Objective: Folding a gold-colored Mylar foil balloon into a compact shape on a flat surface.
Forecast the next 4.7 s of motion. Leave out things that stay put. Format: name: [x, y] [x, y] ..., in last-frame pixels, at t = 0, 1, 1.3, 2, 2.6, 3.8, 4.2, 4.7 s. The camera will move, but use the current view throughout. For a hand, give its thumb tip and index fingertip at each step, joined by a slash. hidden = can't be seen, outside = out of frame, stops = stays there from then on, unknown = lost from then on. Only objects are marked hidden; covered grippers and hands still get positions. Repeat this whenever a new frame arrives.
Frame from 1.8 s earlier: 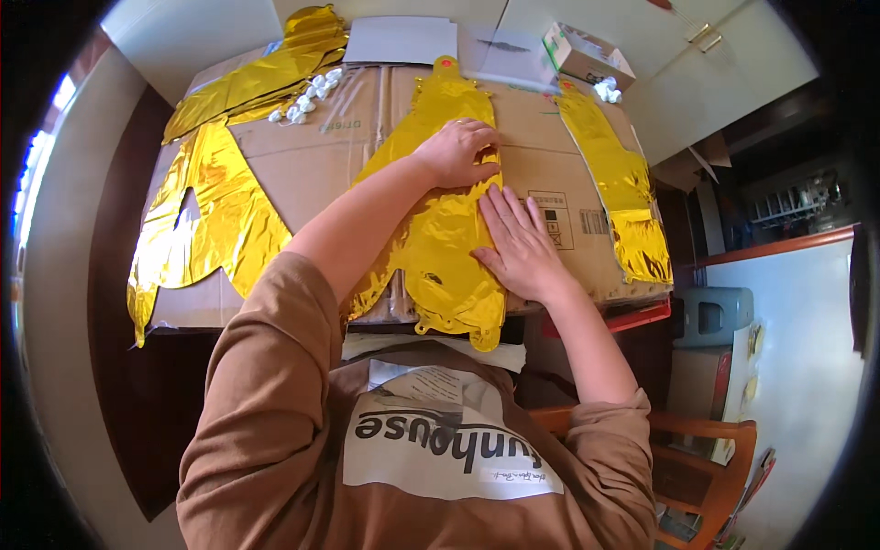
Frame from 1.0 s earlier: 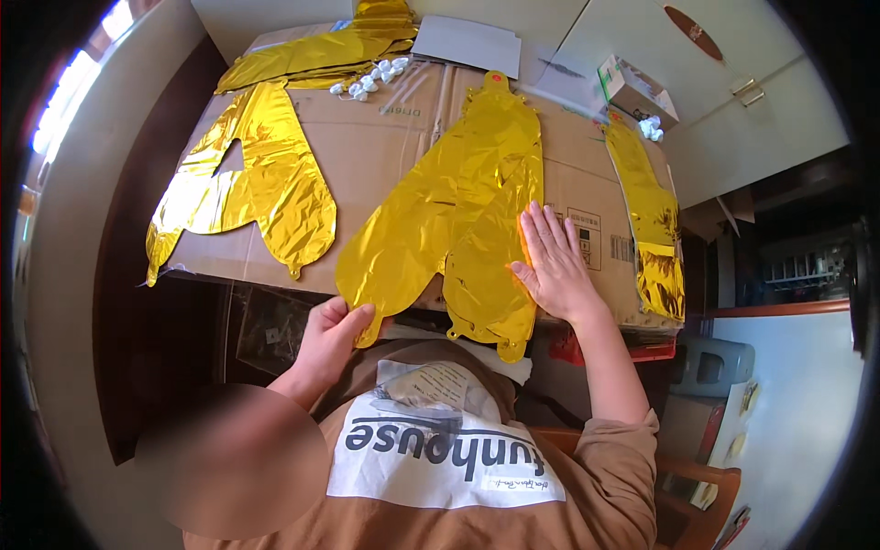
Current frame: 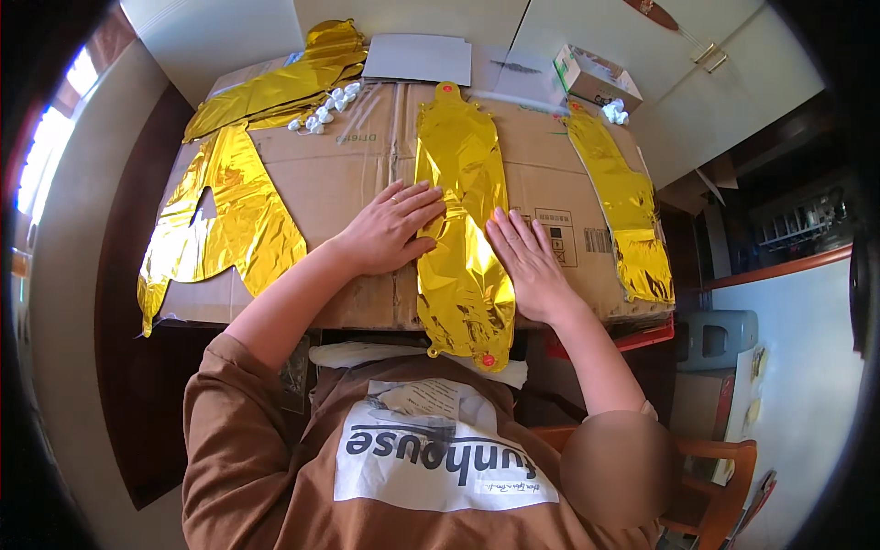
gold foil letter balloon: [465, 220] [462, 219] [461, 217] [456, 211] [455, 197] [446, 193] stops
FALL packaging card with white back: [418, 59] [418, 59] [418, 59] [418, 59] [418, 59] [363, 23] [354, 206] [447, 294]
left hand: [429, 244]/[440, 203] [425, 238]/[439, 203] [418, 181]/[428, 156] [422, 175]/[432, 142] [428, 179]/[434, 145] [373, 166]/[368, 150] [297, 206]/[318, 185] [393, 223]/[399, 205]
right hand: [504, 270]/[493, 222] [421, 307]/[422, 265] [421, 313]/[422, 269] [433, 348]/[418, 303] [483, 210]/[484, 187] [397, 32]/[405, 35] [449, 194]/[441, 183] [523, 278]/[518, 281]

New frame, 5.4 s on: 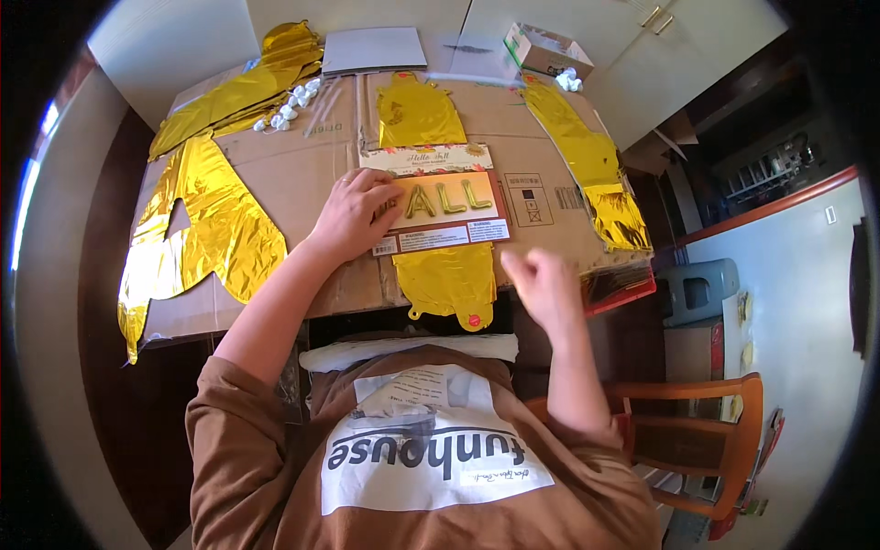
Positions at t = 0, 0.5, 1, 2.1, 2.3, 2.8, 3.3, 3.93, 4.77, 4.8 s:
gold foil letter balloon: [440, 261] [453, 305] [468, 317] [469, 199] [444, 216] [448, 225] [452, 220] [460, 223] [447, 168] [447, 170]
FALL packaging card with white back: [435, 201] [447, 232] [455, 243] [464, 217] [447, 232] [450, 239] [455, 238] [462, 251] [450, 191] [449, 193]
left hand: [395, 208]/[397, 191] [403, 236]/[412, 211] [418, 255]/[431, 225] [377, 227]/[376, 201] [387, 255]/[385, 233] [430, 300]/[424, 276] [427, 308]/[426, 282] [415, 307]/[424, 294] [404, 251]/[417, 234] [405, 253]/[417, 234]
right hand: [502, 251]/[519, 269] [489, 321]/[479, 316] [507, 288]/[489, 283] [458, 285]/[463, 277] [447, 303]/[477, 292] [505, 279]/[502, 253] [506, 291]/[504, 258] [515, 293]/[512, 278] [512, 239]/[502, 217] [511, 244]/[503, 218]

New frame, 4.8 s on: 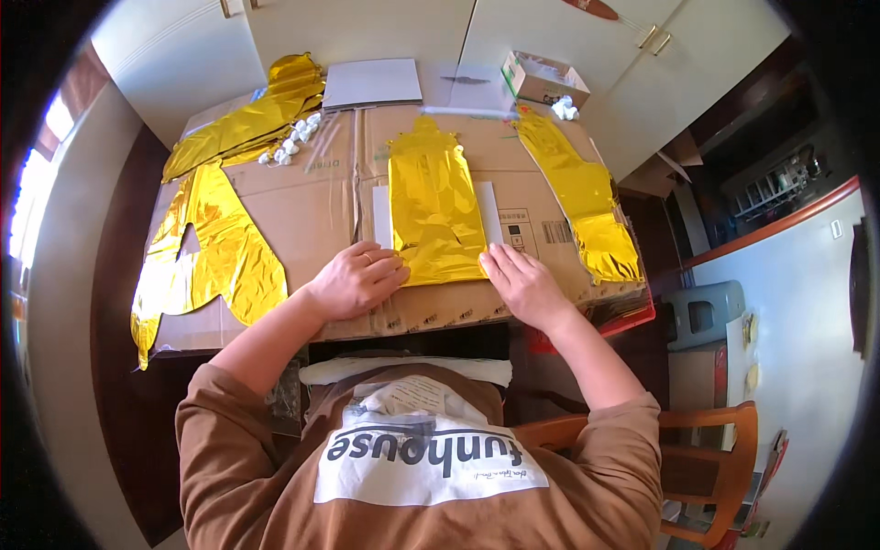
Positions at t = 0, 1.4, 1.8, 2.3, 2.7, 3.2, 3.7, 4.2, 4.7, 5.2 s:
gold foil letter balloon: [435, 209] [441, 216] [451, 211] [446, 204] [446, 206] [446, 205] [452, 219] [459, 223] [473, 239] [471, 278]
FALL packaging card with white back: [437, 231] [446, 235] [445, 233] [445, 228] [464, 221] [604, 263] [457, 271] [454, 280] [463, 292] [458, 325]
left hand: [394, 288]/[404, 271] [467, 191]/[475, 184] [448, 198]/[452, 163] [452, 263]/[441, 214] [456, 269]/[443, 213] [458, 268]/[444, 217] [451, 275]/[451, 225] [445, 278]/[450, 230] [435, 306]/[438, 253] [419, 343]/[423, 297]
right hand: [496, 279]/[488, 254] [416, 322]/[423, 272] [420, 320]/[428, 273] [486, 253]/[486, 248] [495, 217]/[503, 223] [660, 269]/[655, 269] [511, 273]/[518, 274] [475, 317]/[488, 276] [520, 310]/[535, 311] [505, 332]/[527, 310]

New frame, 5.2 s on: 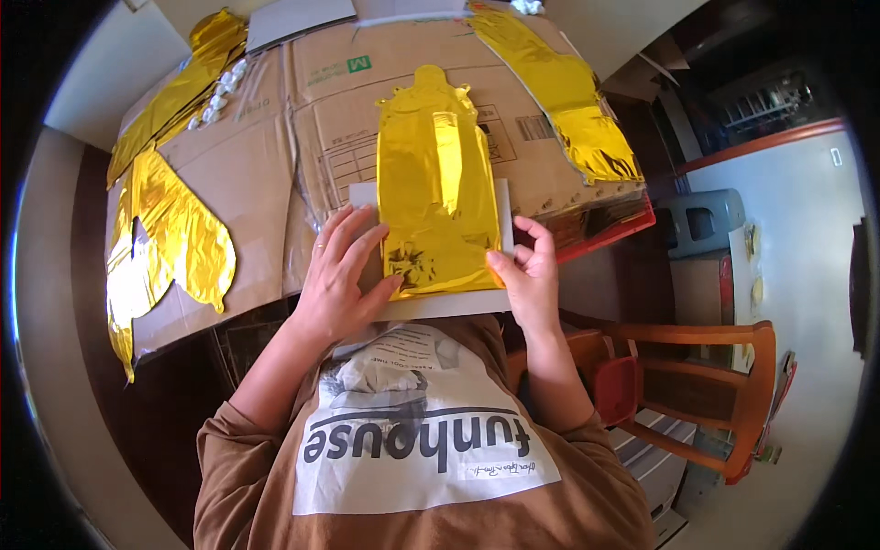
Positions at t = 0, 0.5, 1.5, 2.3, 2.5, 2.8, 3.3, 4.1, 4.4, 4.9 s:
gold foil letter balloon: [437, 192] [409, 172] [415, 180] [407, 169] [409, 170] [402, 174] [406, 173] [399, 172] stops
FALL packaging card with white back: [430, 250] [408, 245] [409, 236] [407, 222] stops
left hand: [389, 278]/[382, 224] [449, 249]/[471, 212] [371, 303]/[380, 245] [380, 297]/[377, 237] [352, 276]/[344, 250] [346, 237]/[371, 245] [367, 235]/[359, 214] [362, 247]/[331, 173] [358, 235]/[326, 178] [369, 231]/[407, 246]
right hand: [490, 250]/[512, 222] [466, 246]/[489, 228] [475, 240]/[485, 230] [476, 242]/[480, 253] [477, 242]/[477, 253] [475, 245]/[475, 256] [467, 250]/[469, 262] [465, 250]/[471, 255] [466, 244]/[467, 255] [473, 238]/[470, 247]

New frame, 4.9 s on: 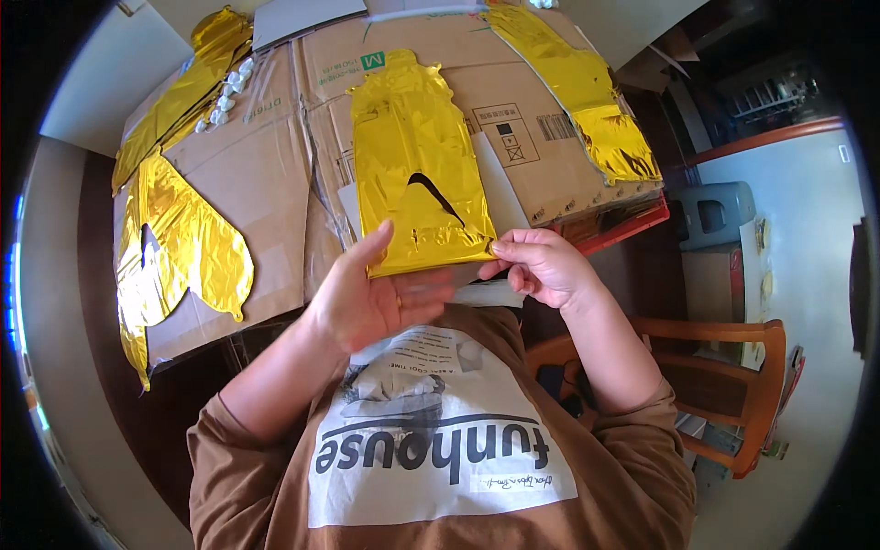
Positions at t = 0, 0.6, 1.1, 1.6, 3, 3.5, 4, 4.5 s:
left hand: [393, 236]/[432, 250] [404, 234]/[418, 224] [402, 237]/[415, 228] [400, 234]/[416, 228] [381, 231]/[367, 187] [472, 210]/[487, 188] [474, 210]/[485, 192] [443, 225]/[450, 203]
right hand: [496, 240]/[493, 250] [495, 227]/[489, 240] [503, 229]/[502, 237] [496, 238]/[495, 247] [501, 224]/[505, 211] [500, 226]/[505, 214] [498, 239]/[501, 226] [496, 241]/[499, 222]

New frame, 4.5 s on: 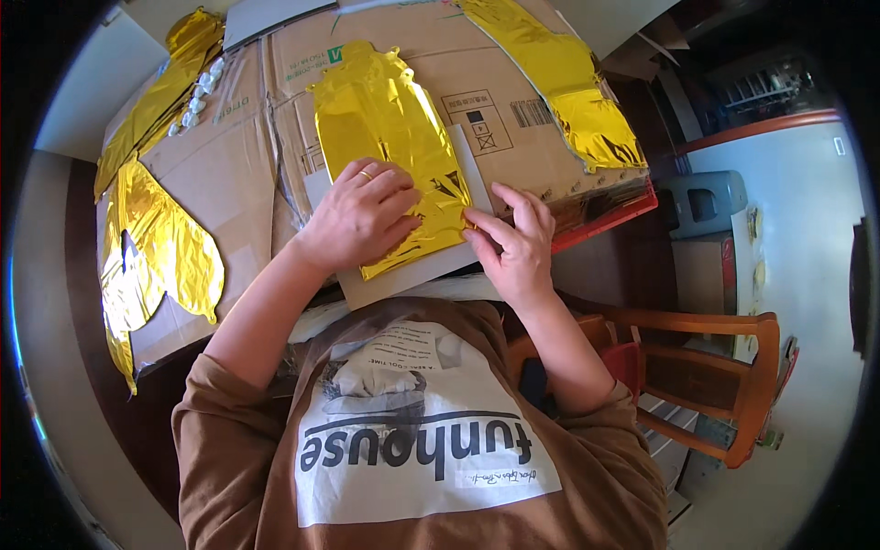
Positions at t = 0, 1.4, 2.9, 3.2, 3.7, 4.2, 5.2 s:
gold foil letter balloon: [393, 158] [383, 140] [381, 148] [378, 125] [379, 136] [385, 127] [385, 140]
FALL packaging card with white back: [403, 216] [387, 192] [393, 191] stops
left hand: [411, 218]/[418, 196] [354, 292]/[351, 246] [408, 118]/[419, 99] [435, 162]/[443, 145] [383, 210]/[389, 155] [374, 209]/[370, 141] [362, 230]/[367, 176]
right hand: [470, 234]/[472, 214] [459, 212]/[457, 190] [411, 278]/[399, 220] [413, 277]/[400, 220] [413, 273]/[414, 211] [387, 204]/[411, 143] [394, 299]/[398, 240]

